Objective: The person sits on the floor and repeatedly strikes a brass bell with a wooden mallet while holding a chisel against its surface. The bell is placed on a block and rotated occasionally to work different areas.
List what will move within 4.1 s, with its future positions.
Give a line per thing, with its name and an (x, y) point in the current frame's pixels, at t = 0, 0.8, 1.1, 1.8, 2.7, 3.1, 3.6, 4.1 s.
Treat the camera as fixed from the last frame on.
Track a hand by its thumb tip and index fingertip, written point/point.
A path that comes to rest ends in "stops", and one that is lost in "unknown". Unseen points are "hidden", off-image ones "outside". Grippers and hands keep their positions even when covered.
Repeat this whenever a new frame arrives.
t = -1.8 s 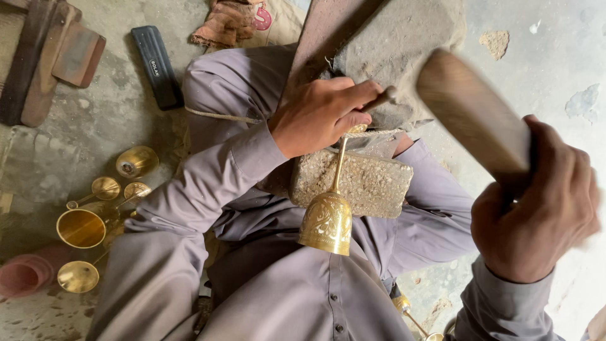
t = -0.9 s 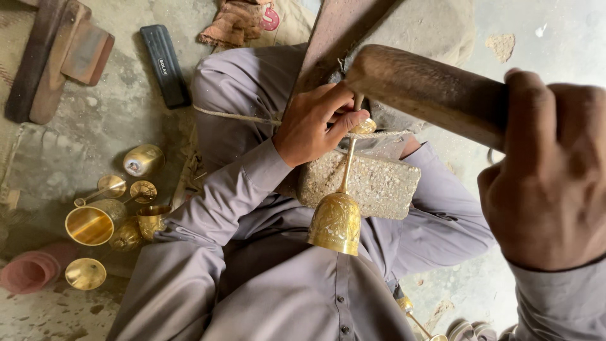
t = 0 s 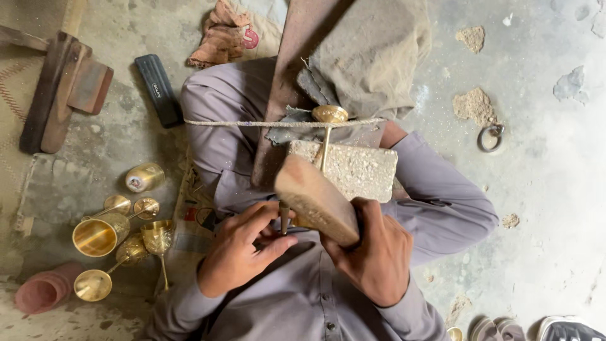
wooden mallet: (322, 204) (434, 186) (452, 168) (448, 148) (480, 127) (454, 133) (461, 130) (462, 130)
metal chisel: (284, 218) (358, 89) (387, 119) (389, 115) (388, 107) (389, 110) (387, 109) (383, 109)
engraved bell-shaped brass goblet: (324, 161) (309, 199) stops
left hand: (292, 237)/(287, 214) (361, 120)/(359, 94) (364, 132)/(383, 107) (365, 117)/(396, 103) (366, 122)/(389, 96) (365, 124)/(384, 100) (367, 124)/(382, 99) (372, 122)/(384, 97)
right hand: (327, 233)/(354, 209) (404, 218)/(418, 196) (424, 199)/(448, 180) (433, 171)/(456, 144) (447, 162)/(465, 134) (455, 165)/(466, 135) (463, 161)/(470, 132) (478, 162)/(479, 138)

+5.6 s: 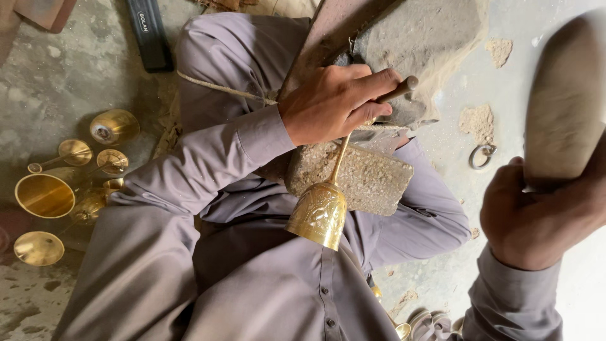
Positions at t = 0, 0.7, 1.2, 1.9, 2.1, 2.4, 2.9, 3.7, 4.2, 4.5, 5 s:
wooden mallet: (563, 118) (564, 179) (525, 120) (526, 103) (575, 124) (491, 107) (468, 117) (472, 194) (454, 234) (460, 211) (509, 160)
metal chisel: (396, 91) (408, 101) (393, 96) (389, 97) (390, 95) (385, 96) (376, 104) (283, 213) (357, 259) (389, 117) (423, 105)
engraved bell-shaped brass goblet: (321, 205) (321, 205) (321, 205) (321, 205) (321, 205) (321, 205) (321, 205) (331, 199) (347, 200) (330, 201) (330, 201)
left hand: (390, 115)/(400, 84) (389, 121)/(414, 93) (385, 121)/(393, 88) (383, 122)/(390, 87) (383, 123)/(388, 87) (380, 123)/(389, 82) (380, 123)/(389, 85) (295, 234)/(292, 210) (341, 241)/(353, 233) (392, 154)/(388, 129) (414, 131)/(427, 95)
right hand: (549, 176)/(555, 135) (548, 189)/(558, 156) (549, 177)/(552, 146) (535, 165)/(556, 129) (544, 168)/(574, 136) (540, 157)/(567, 117) (537, 160)/(556, 116) (439, 225)/(460, 204) (428, 240)/(448, 231) (434, 230)/(451, 225) (508, 189)/(530, 178)

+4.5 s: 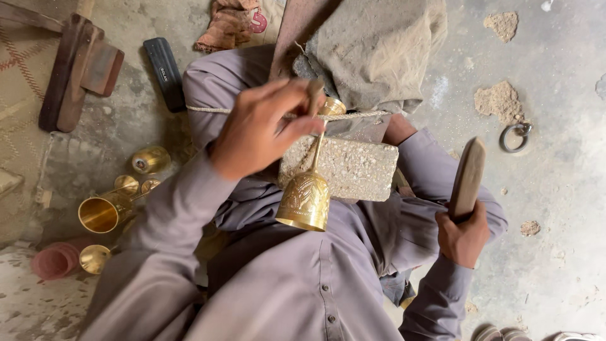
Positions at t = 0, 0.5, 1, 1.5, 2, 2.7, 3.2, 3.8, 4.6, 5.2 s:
wooden mallet: (466, 185) (475, 115) (459, 102) (468, 110) (475, 117) (472, 109) (492, 90) (467, 82) (458, 88) (493, 74)
metal chisel: (313, 98) (358, 82) (356, 86) (358, 79) (375, 95) (372, 92) (372, 93) (369, 82) (364, 84) (353, 82)
left hand: (326, 129)/(319, 108) (358, 107)/(359, 73) (358, 103)/(357, 74) (357, 103)/(355, 72) (351, 96)/(372, 85) (349, 86)/(366, 83) (353, 103)/(367, 82) (356, 102)/(358, 81) (360, 107)/(366, 81) (352, 109)/(353, 75)
right hand: (442, 210)/(461, 202) (486, 145)/(500, 127) (485, 117)/(488, 91) (498, 126)/(490, 116) (456, 148)/(474, 126) (441, 134)/(452, 115) (468, 116)/(474, 93) (464, 114)/(474, 94) (495, 120)/(486, 91) (498, 101)/(488, 87)

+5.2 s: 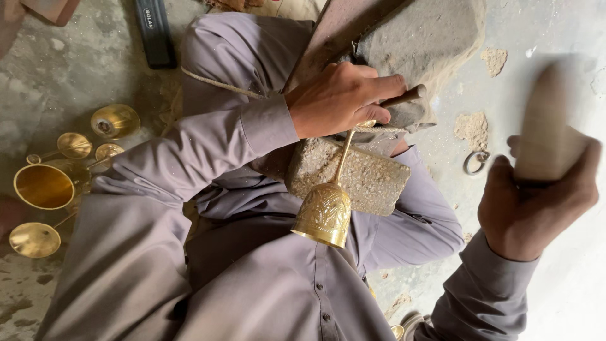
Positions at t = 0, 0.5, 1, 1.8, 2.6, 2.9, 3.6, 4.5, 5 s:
wooden mallet: (545, 133) (494, 108) (481, 77) (507, 68) (551, 193) (443, 194) (506, 153) (482, 148) (469, 159)
metal chisel: (402, 97) (374, 90) (368, 86) (369, 91) (408, 122) (393, 103) (395, 112) (395, 104) (385, 113)
left hand: (391, 124)/(406, 90) (379, 113)/(376, 87) (374, 109)/(367, 91) (375, 113)/(367, 93) (391, 124)/(417, 110) (390, 126)/(404, 104) (395, 130)/(403, 101) (402, 126)/(398, 101) (384, 128)/(393, 106)
right hand: (539, 158)/(538, 144) (544, 182)/(550, 136) (535, 119)/(528, 89) (532, 139)/(539, 89) (514, 205)/(529, 174) (436, 222)/(453, 204) (479, 185)/(521, 168) (487, 188)/(515, 165) (490, 178)/(500, 167)

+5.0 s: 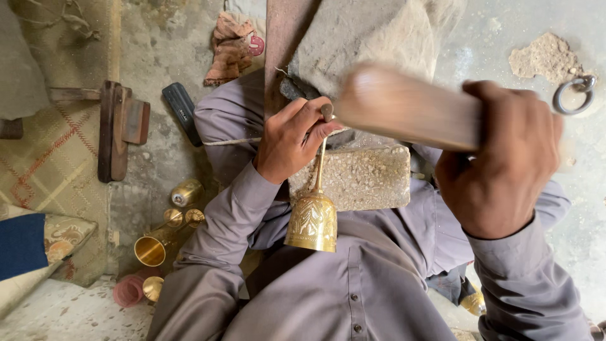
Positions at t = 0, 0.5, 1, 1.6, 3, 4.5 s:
wooden mallet: (431, 114) (436, 120) (417, 102) (419, 93) (452, 118) (398, 179)
metal chisel: (327, 114) hidden hidden (329, 111) (348, 110) (363, 35)
engraved bell-shaped brass goblet: (313, 213) (313, 213) (313, 213) (313, 213) (313, 213) (355, 168)
left hand: (335, 126)/(330, 104) (342, 125)/(330, 110) (342, 124)/(327, 113) (342, 124)/(325, 112) (350, 127)/(351, 99) (358, 62)/(353, 47)
right hand: (476, 121)/(470, 105) (464, 109)/(468, 96) (435, 116)/(456, 99) (453, 116)/(457, 102) (478, 138)/(478, 119) (371, 207)/(385, 186)

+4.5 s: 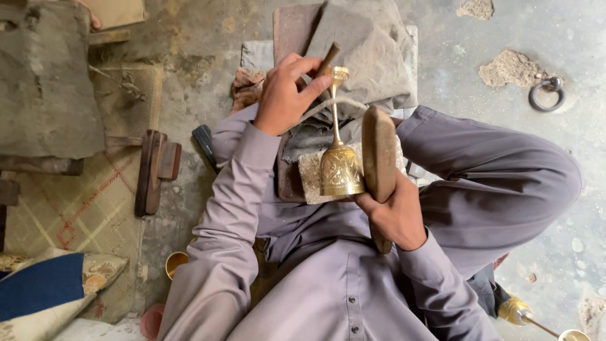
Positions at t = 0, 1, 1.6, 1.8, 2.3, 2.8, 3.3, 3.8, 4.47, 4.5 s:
wooden mallet: (380, 166) (407, 111) (445, 100) (421, 105) (400, 105) (421, 109) (430, 113) (407, 121) (409, 110) (410, 109)
metal chisel: (327, 61) (313, 95) (307, 81) (308, 89) (309, 91) (309, 93) (310, 94) hidden hidden hidden
engraved bell-shaped brass goblet: (339, 159) (328, 174) stops
left hand: (326, 79)/(322, 71) (329, 98)/(315, 81) (326, 91)/(316, 75) (326, 95)/(312, 75) (319, 97)/(314, 85) (325, 100)/(321, 78) (328, 99)/(317, 79) (318, 108)/(310, 92) stops
right hand: (361, 194)/(371, 175) (432, 148)/(451, 94) (457, 150)/(480, 96) (452, 138)/(464, 90) (429, 115)/(422, 74) (441, 112)/(426, 67) (450, 114)/(446, 78) (443, 120)/(429, 81) (442, 107)/(429, 78) (445, 109)/(430, 78)

